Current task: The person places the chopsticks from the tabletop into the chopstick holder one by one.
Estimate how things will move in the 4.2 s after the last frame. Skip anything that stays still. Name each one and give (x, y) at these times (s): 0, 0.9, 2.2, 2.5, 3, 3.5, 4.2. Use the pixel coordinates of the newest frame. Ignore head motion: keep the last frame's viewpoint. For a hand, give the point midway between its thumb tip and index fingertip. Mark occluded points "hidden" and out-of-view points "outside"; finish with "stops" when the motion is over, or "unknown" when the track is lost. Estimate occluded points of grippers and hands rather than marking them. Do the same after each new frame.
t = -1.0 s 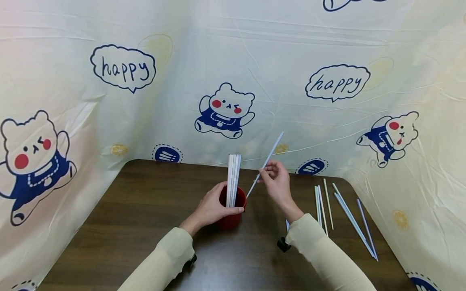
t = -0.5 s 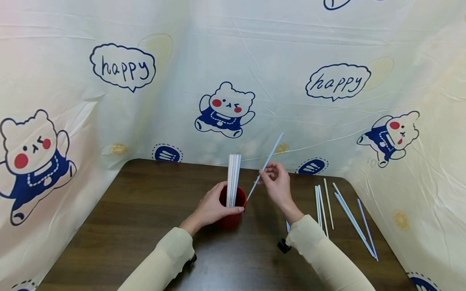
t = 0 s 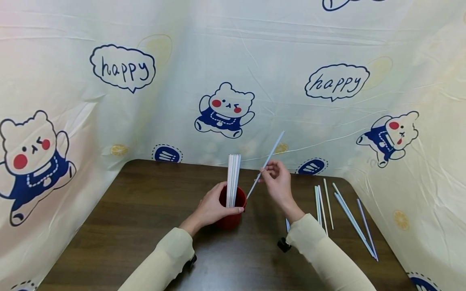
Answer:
pale blue chopstick: (266, 165) (261, 162) (239, 185) hidden hidden hidden hidden
right hand: (257, 167) (252, 165) (237, 187) (251, 180) (278, 182) (300, 191) (309, 199)

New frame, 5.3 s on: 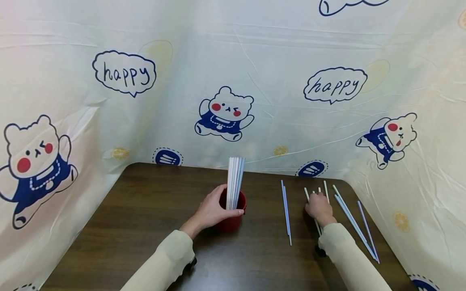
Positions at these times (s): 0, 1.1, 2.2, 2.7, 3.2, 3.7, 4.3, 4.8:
pale green chopstick: (313, 213) (301, 222) (289, 221) (288, 219) (288, 202) (287, 187) (283, 169) (272, 170)
right hand: (304, 206) (293, 201) (286, 204) (286, 200) (289, 184) (290, 169) (290, 153) (278, 152)

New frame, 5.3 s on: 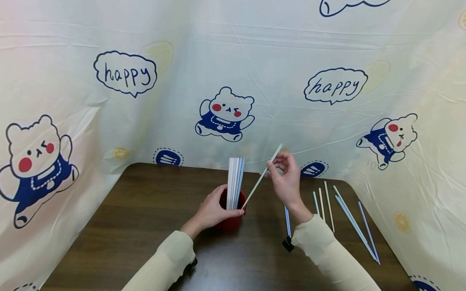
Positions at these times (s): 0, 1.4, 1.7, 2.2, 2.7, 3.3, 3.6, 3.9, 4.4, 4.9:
pale green chopstick: (262, 176) (249, 188) (247, 190) hidden hidden hidden hidden hidden hidden hidden
light blue chopstick: (318, 218) (318, 218) (318, 218) (318, 218) (318, 218) (318, 218) (318, 218) (318, 218) (319, 221) (309, 218)
right hand: (265, 160) (246, 175) (243, 180) (247, 178) (265, 178) (285, 187) (293, 193) (298, 196) (304, 201) (308, 202)

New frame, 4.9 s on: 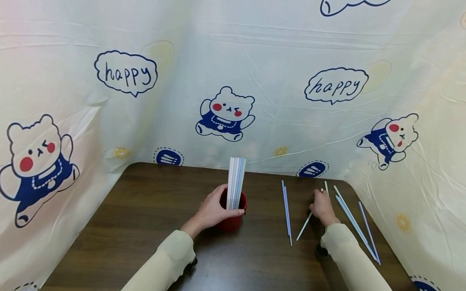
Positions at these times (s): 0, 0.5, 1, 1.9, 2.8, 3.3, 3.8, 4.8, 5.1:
light blue chopstick: (309, 217) (312, 226) (316, 231) (310, 232) (298, 227) (291, 215) (284, 202) (272, 182) (271, 183)
right hand: (308, 202) (308, 204) (308, 205) (310, 205) (300, 203) (294, 187) (289, 173) (282, 154) (281, 155)

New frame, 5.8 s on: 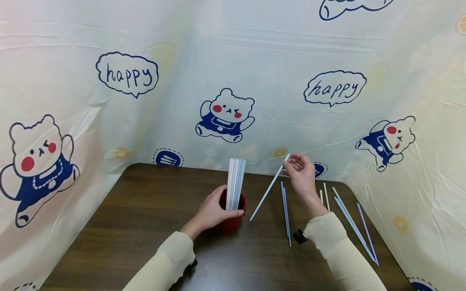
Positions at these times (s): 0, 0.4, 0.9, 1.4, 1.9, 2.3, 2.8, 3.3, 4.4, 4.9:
light blue chopstick: (269, 188) (268, 184) (269, 177) (266, 175) (246, 193) stops
purple chopstick: (285, 209) (285, 209) (285, 209) (285, 209) (285, 209) (285, 209) (285, 209) (285, 209) (282, 210) (280, 217)
light blue chopstick: (288, 217) (288, 217) (288, 217) (288, 217) (288, 217) (288, 217) (288, 217) (288, 217) (286, 220) (284, 226)
right hand: (280, 160) (278, 157) (283, 149) (279, 151) (248, 171) (250, 170) (266, 173) (278, 183) (276, 198) (275, 202)

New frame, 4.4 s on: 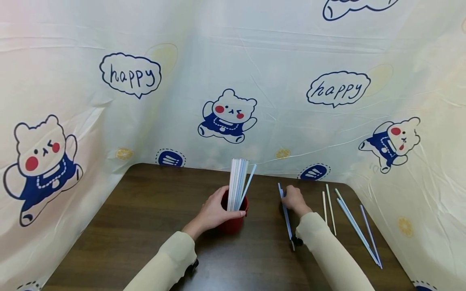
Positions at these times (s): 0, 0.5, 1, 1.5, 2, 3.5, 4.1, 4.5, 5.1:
purple chopstick: (285, 212) (283, 220) (281, 221) (280, 222) (283, 221) (277, 202) hidden hidden hidden
light blue chopstick: (288, 221) (286, 228) (285, 230) (285, 231) (287, 231) (276, 219) stops
right hand: (278, 199) (277, 204) (274, 207) (274, 208) (275, 209) (269, 178) (268, 173) (267, 172) (268, 165)

